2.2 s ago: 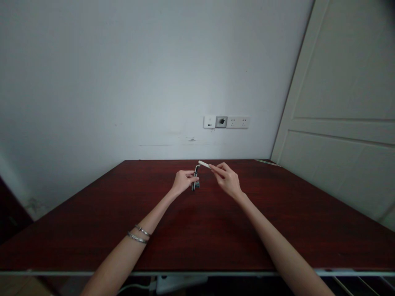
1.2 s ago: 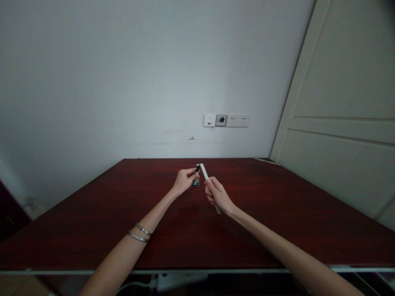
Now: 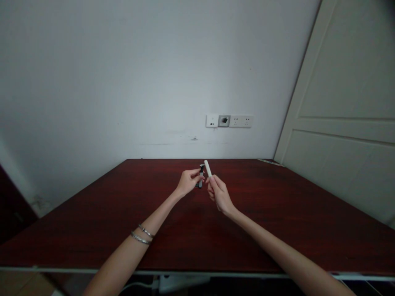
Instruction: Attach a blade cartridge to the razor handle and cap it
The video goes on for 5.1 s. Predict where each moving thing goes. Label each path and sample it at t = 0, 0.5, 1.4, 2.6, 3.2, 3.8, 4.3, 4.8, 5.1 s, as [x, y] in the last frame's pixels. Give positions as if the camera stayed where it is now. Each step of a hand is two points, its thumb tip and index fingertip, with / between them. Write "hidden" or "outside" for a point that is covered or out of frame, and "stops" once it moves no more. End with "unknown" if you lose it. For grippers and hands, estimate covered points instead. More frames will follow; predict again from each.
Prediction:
white toothbrush: [212, 183] [211, 181] [210, 183] [205, 192] [206, 183] [207, 184] [206, 185] [209, 186] [210, 186]
right hand: [211, 178]/[208, 185] [209, 175]/[207, 182] [208, 180]/[205, 187] [204, 182]/[201, 190] [204, 180]/[202, 186] [205, 179]/[202, 185] [205, 178]/[204, 185] [209, 177]/[208, 184] [210, 177]/[209, 185]

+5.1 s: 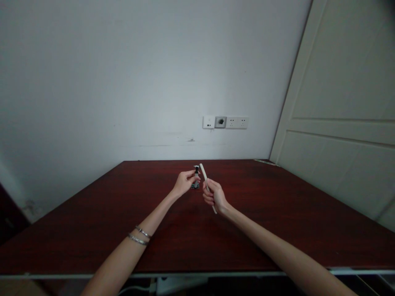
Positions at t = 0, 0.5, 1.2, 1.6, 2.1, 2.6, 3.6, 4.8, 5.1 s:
white toothbrush: [207, 187] [209, 184] [210, 184] [210, 184] [207, 187] [207, 182] [209, 182] [213, 176] [213, 175]
right hand: [207, 177]/[206, 185] [207, 178]/[205, 187] [207, 179]/[205, 187] [206, 178]/[205, 186] [206, 178]/[204, 187] [205, 177]/[204, 185] [208, 176]/[206, 185] [215, 180]/[205, 173] [212, 180]/[203, 174]

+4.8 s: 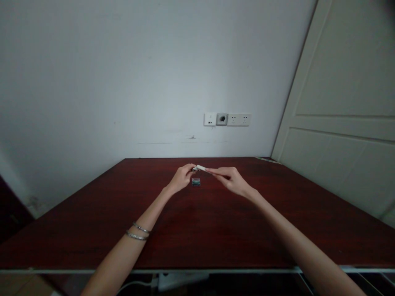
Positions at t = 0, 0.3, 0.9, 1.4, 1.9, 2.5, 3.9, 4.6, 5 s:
black and grey razor handle: [194, 170] [195, 171] [193, 173] [194, 173] [194, 171] [195, 172] [197, 178] stops
white toothbrush: [214, 173] [213, 172] [211, 178] [214, 175] [215, 173] [214, 172] [216, 165] [211, 168] [211, 167]
left hand: [194, 172]/[198, 171] [195, 173]/[199, 172] [195, 175]/[200, 174] [195, 175]/[199, 174] [194, 174]/[198, 172] [195, 176]/[200, 174] [201, 177]/[200, 178] stops
right hand: [215, 177]/[206, 171] [213, 178]/[203, 172] [211, 179]/[202, 174] [213, 179]/[204, 173] [213, 177]/[205, 172] [213, 176]/[205, 172] [213, 166]/[208, 162] stops

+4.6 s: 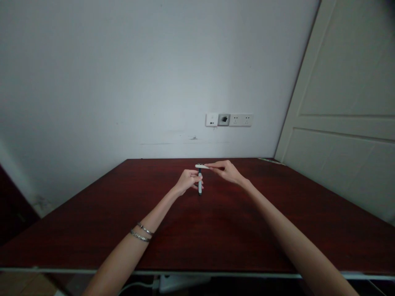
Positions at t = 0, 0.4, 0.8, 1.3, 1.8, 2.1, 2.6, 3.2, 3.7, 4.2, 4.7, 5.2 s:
white toothbrush: [213, 169] [213, 167] [215, 166] [211, 168] [210, 167] [212, 169] [213, 175] [208, 186] [207, 188] [208, 182] [208, 181] [205, 191]
right hand: [213, 169]/[207, 164] [212, 166]/[208, 162] [212, 166]/[208, 162] [210, 168]/[204, 163] [210, 167]/[205, 162] [212, 167]/[206, 162] [212, 168]/[209, 168] [205, 180]/[205, 182] [204, 178]/[204, 181] [205, 178]/[204, 179] [206, 176]/[206, 179] [202, 181]/[202, 183]

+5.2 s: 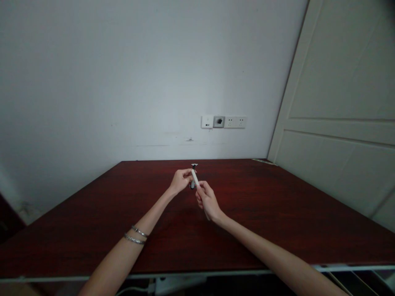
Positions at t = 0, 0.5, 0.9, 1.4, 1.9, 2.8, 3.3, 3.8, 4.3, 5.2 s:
white toothbrush: [200, 192] [204, 187] [211, 178] [210, 174] [208, 182] [211, 182] [212, 167] [212, 167] [216, 165] [215, 177]
right hand: [198, 182]/[198, 185] [202, 186]/[198, 186] [213, 178]/[203, 169] [210, 179]/[199, 171] [210, 182]/[198, 176] [212, 183]/[201, 177] [210, 167]/[203, 162] [211, 168]/[203, 162] [213, 167]/[204, 161] [214, 174]/[210, 164]

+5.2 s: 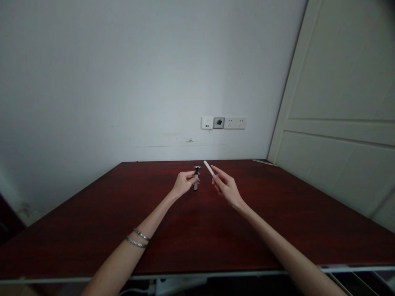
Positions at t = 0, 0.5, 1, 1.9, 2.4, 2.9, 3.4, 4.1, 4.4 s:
black and grey razor handle: [196, 178] [197, 178] [197, 178] [197, 179] [195, 177] [194, 177] [193, 173] [190, 172] [187, 174]
white toothbrush: [216, 178] [211, 184] [205, 189] [210, 177] [205, 186] [210, 178] [214, 176] [210, 185] [220, 183]
left hand: [200, 178]/[201, 176] [200, 179]/[201, 176] [200, 178]/[201, 178] [200, 179]/[202, 178] [197, 179]/[199, 178] [197, 179]/[195, 177] [194, 177]/[195, 175] [192, 175]/[193, 173] [191, 173]/[189, 170]
right hand: [215, 175]/[211, 165] [207, 180]/[204, 177] [203, 183]/[199, 181] [206, 178]/[202, 168] [203, 184]/[196, 174] [208, 178]/[203, 168] [214, 176]/[209, 168] [209, 186]/[202, 176] [215, 177]/[211, 172]

